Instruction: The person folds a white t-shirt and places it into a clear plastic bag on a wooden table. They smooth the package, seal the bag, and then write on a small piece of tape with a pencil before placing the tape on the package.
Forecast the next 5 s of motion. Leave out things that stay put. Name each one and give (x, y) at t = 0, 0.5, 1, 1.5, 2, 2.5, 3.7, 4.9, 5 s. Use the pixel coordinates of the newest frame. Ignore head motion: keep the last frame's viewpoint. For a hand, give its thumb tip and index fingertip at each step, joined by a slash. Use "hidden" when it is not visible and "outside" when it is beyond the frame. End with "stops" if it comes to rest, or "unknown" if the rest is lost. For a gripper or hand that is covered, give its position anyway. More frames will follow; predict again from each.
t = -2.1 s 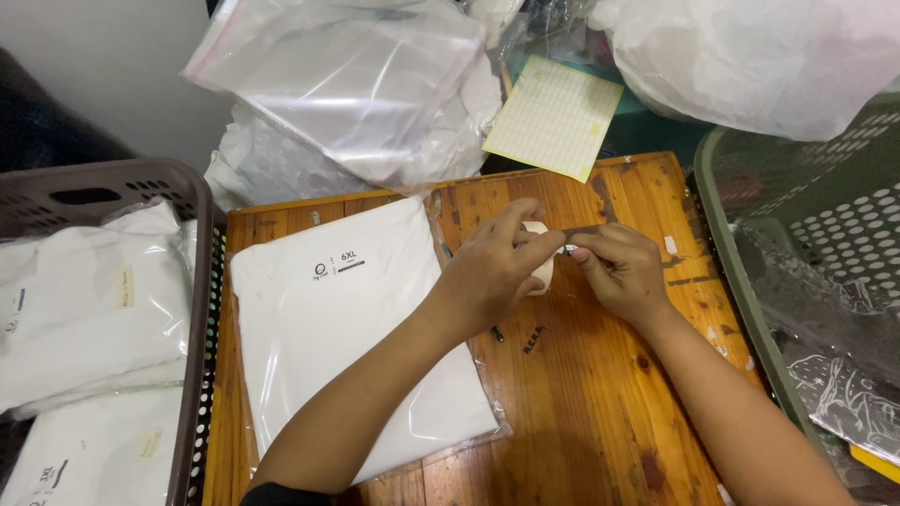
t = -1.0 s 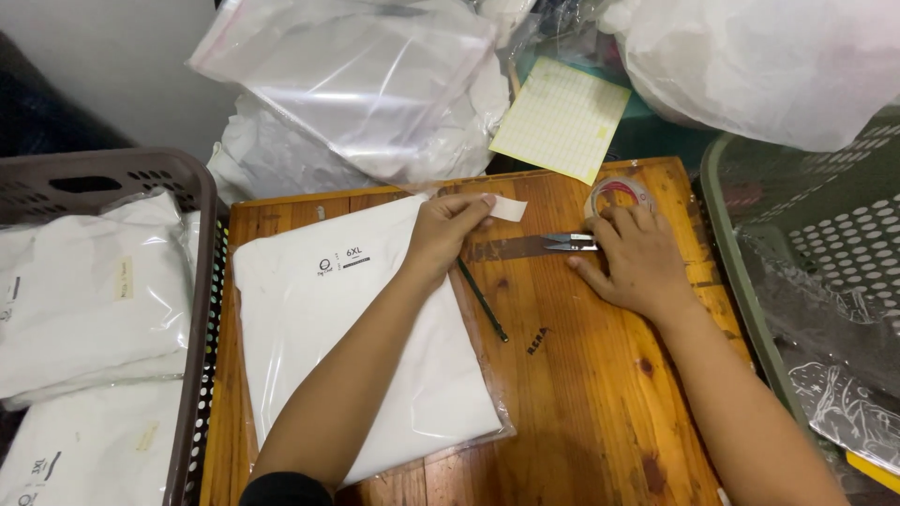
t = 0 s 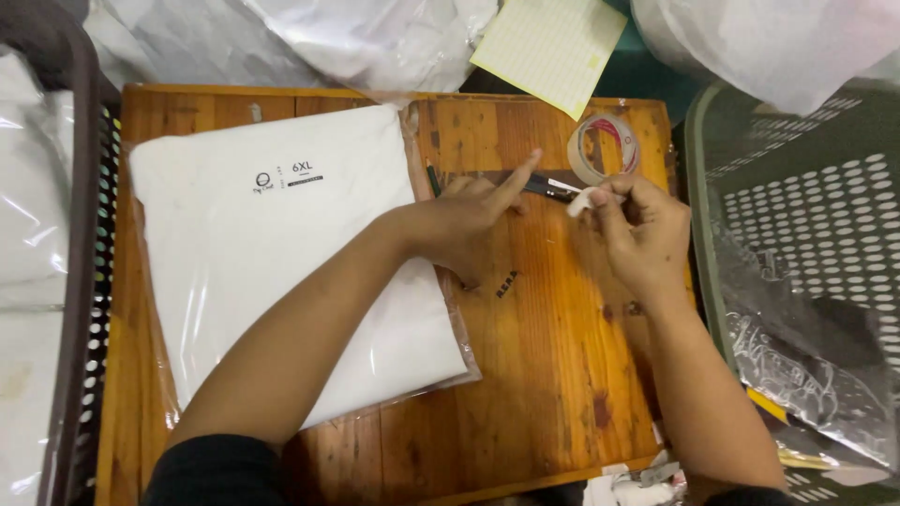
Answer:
small piece of white tape: (579, 202) (537, 305) stops
dark green pencil: (436, 187) (436, 187) (436, 187) (436, 187) (436, 187) (436, 187) (515, 229) (592, 352) (588, 342)
left hand: (456, 281)/(523, 160) (463, 288)/(519, 204) (473, 291)/(518, 209) (469, 290)/(513, 214) (473, 283)/(514, 214) (472, 284)/(514, 217) (545, 254)/(548, 248) (505, 314)/(552, 290) (507, 312)/(550, 289)
right hand: (594, 189)/(591, 194) (511, 318)/(536, 305) (518, 322)/(547, 301) (529, 309)/(572, 277) (559, 266)/(583, 271) (506, 320)/(551, 295) (543, 266)/(566, 239) (526, 326)/(534, 328) (523, 317)/(532, 327)

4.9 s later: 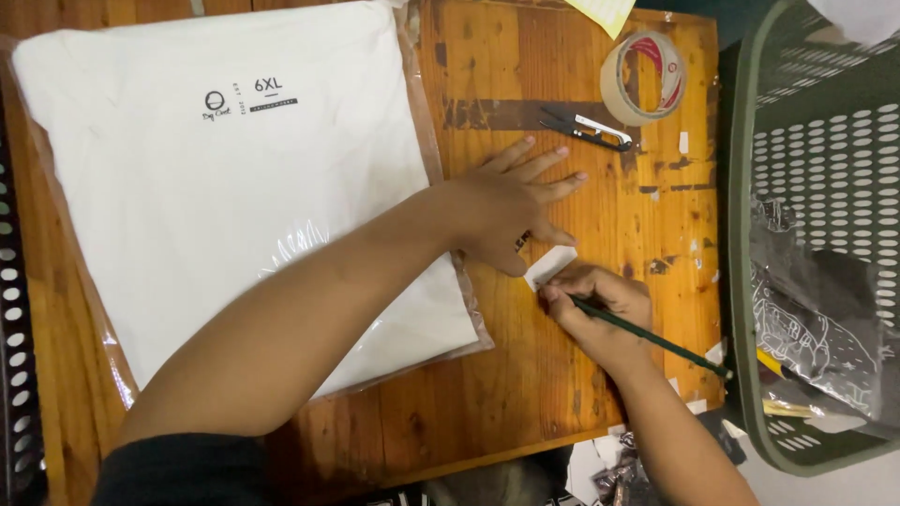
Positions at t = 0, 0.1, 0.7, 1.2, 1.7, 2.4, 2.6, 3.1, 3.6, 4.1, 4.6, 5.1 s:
dark green pencil: (640, 332) (639, 322) (632, 312) (633, 317) (630, 310) (640, 312) (635, 311) (638, 311) (638, 315) (633, 312) (639, 313) (630, 312)
left hand: (519, 275)/(572, 247) (522, 272)/(570, 245) (517, 269)/(568, 246) (525, 270)/(569, 250) (537, 280)/(563, 253) (529, 272)/(567, 251) (535, 278)/(565, 251) (538, 275)/(567, 250) (534, 277)/(568, 251) (544, 281)/(565, 252) (534, 271)/(569, 252) (545, 276)/(566, 252)
right hand: (543, 289)/(552, 291) (540, 279)/(549, 290) (538, 273)/(550, 294) (539, 277)/(561, 301) (540, 276)/(563, 298) (548, 273)/(565, 297) (543, 274)/(564, 298) (548, 273)/(570, 299) (545, 274)/(564, 298) stops

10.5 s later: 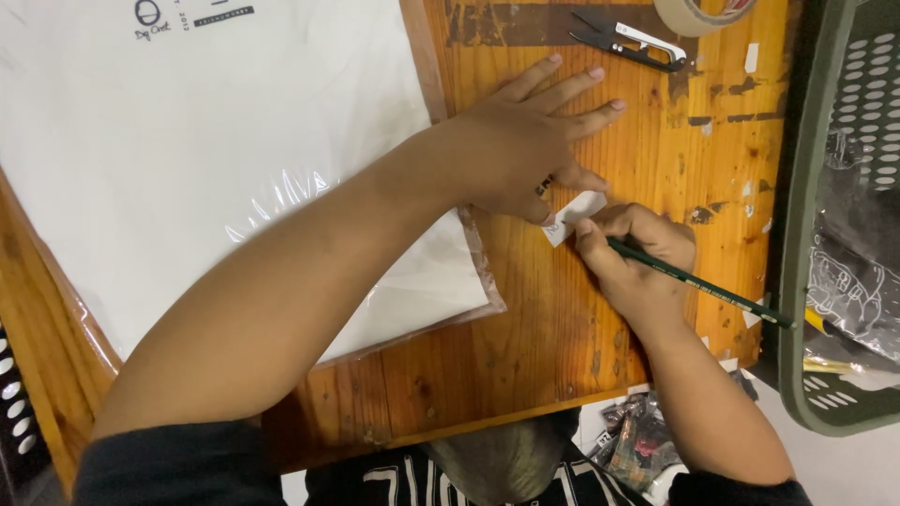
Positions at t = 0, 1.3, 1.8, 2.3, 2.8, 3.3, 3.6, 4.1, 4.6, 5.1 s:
dark green pencil: (682, 275) (679, 276) (682, 277) (682, 273) (684, 275) (685, 268) (682, 272) (681, 271) (685, 271) (730, 267)
right hand: (580, 221)/(595, 251) (574, 219)/(597, 249) (577, 222)/(592, 252) (575, 218)/(597, 250) (576, 221)/(592, 249) (582, 217)/(600, 249) (576, 215)/(599, 247) (576, 214)/(597, 245) (578, 217)/(598, 248) (639, 209)/(656, 244)

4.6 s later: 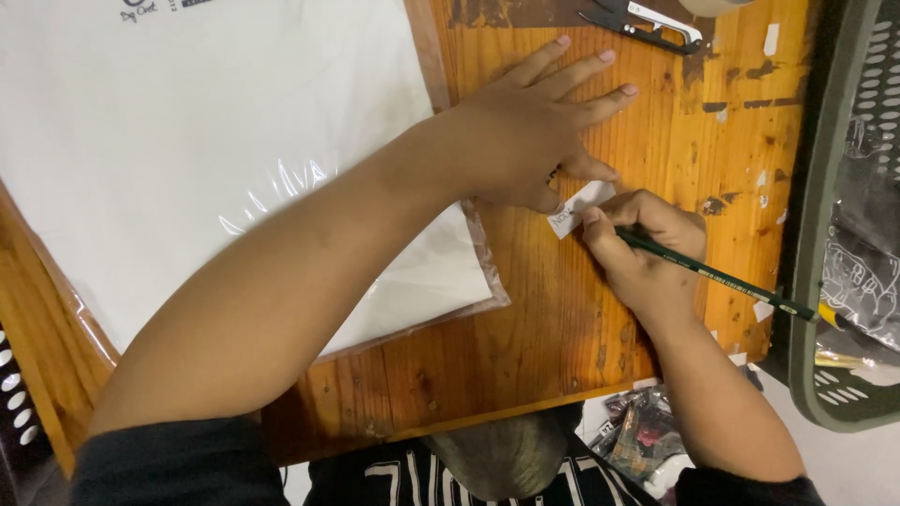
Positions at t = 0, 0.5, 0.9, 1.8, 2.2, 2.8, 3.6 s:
dark green pencil: (697, 266) (745, 263) (716, 280) (702, 254) stops
left hand: (565, 215)/(614, 191) (561, 211)/(612, 186) (551, 235)/(624, 150) (559, 223)/(630, 122) stops
right hand: (587, 210)/(607, 242) (651, 202)/(668, 237) (623, 210)/(636, 240) (592, 206)/(612, 234) (593, 200)/(612, 233) (593, 208)/(620, 238) (600, 202)/(620, 233)

